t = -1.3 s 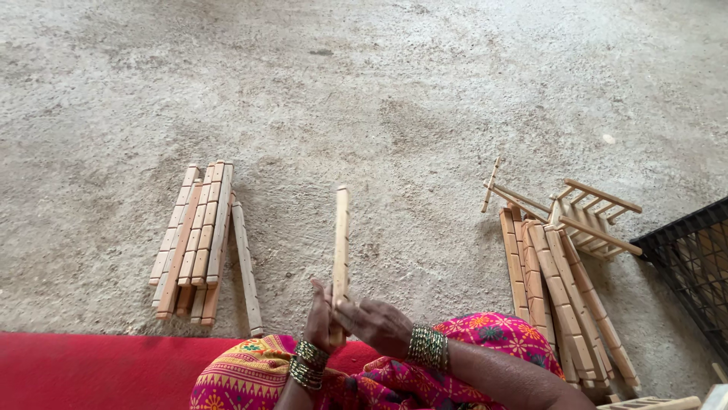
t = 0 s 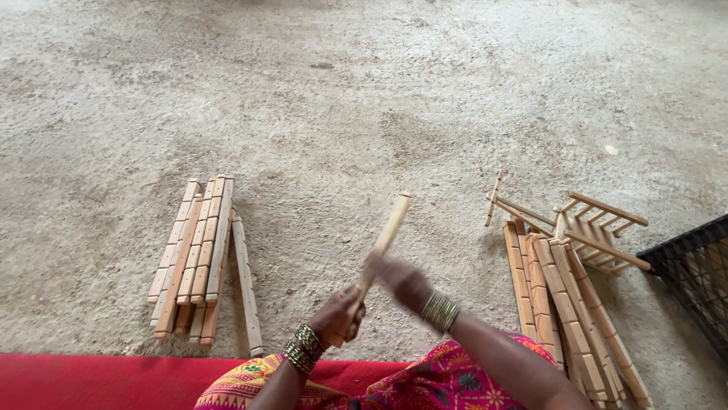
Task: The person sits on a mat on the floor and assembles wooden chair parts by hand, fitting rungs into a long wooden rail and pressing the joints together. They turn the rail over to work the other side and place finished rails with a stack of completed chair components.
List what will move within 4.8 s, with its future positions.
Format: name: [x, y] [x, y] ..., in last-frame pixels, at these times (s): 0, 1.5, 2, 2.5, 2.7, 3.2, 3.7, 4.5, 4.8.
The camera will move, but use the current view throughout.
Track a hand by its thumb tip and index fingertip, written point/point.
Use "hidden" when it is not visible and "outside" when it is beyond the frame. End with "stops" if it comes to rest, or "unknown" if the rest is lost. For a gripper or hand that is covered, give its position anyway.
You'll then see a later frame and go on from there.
long grooved wooden rail: [372, 269] [376, 298] [350, 275] [351, 277] [336, 273] [381, 300] [363, 286] [380, 268] [349, 250]
left hand: [358, 289]/[363, 295] [370, 310]/[376, 303] [351, 299]/[353, 307] [338, 288]/[355, 305] [332, 289]/[344, 284] [373, 312]/[382, 310] [358, 299]/[365, 293] [375, 280]/[382, 280] [347, 257]/[358, 269]
right hand: [370, 266]/[370, 262] [415, 228]/[408, 218] [352, 302]/[344, 297] [348, 294]/[348, 288] [349, 325]/[339, 319] [427, 229]/[419, 210] [378, 264]/[366, 254] [385, 270]/[381, 252] [374, 308]/[368, 285]

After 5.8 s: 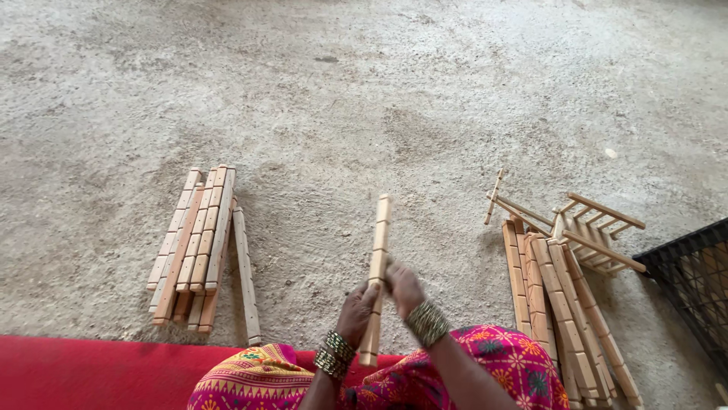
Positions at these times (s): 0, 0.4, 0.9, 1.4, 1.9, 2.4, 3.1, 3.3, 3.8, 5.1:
long grooved wooden rail: [377, 277] [389, 290] [334, 273] [322, 267] [368, 279] [388, 307] [377, 317] [376, 321] [336, 295] [360, 298]
left hand: [374, 286]/[381, 283] [389, 300]/[394, 294] [339, 278]/[339, 287] [328, 276]/[327, 280] [367, 295]/[357, 282] [385, 331]/[384, 312] [374, 347]/[375, 314] [376, 342]/[374, 313] [327, 296]/[343, 293] [350, 296]/[361, 296]
right hand: [391, 265]/[379, 261] [406, 251]/[399, 243] [361, 316]/[350, 317] [360, 323]/[348, 324] [371, 297]/[363, 302] [434, 224]/[427, 216] [411, 229]/[405, 226] [408, 237]/[397, 231] [348, 355]/[336, 344] [361, 291]/[355, 285]

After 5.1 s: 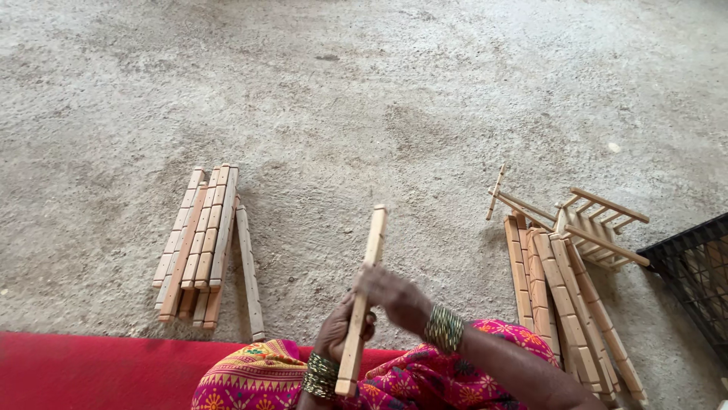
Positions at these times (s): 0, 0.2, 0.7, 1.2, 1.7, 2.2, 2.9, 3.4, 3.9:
long grooved wooden rail: [363, 295] [348, 288] [377, 297] [380, 293] [387, 251] [379, 252] [364, 255] [372, 236] [390, 254]
left hand: [353, 293]/[364, 293] [342, 286]/[359, 289] [363, 299]/[373, 296] [372, 292]/[381, 280] [387, 260]/[386, 242] [373, 250]/[378, 239] [357, 247]/[371, 254] [358, 234]/[377, 250] [375, 254]/[388, 268]
right hand: [363, 288]/[357, 282] [359, 353]/[343, 346] [390, 236]/[380, 231] [397, 236]/[385, 227] [395, 247]/[389, 226] [388, 253]/[383, 236] [366, 311]/[354, 293] [373, 293]/[358, 280] [426, 202]/[421, 187]

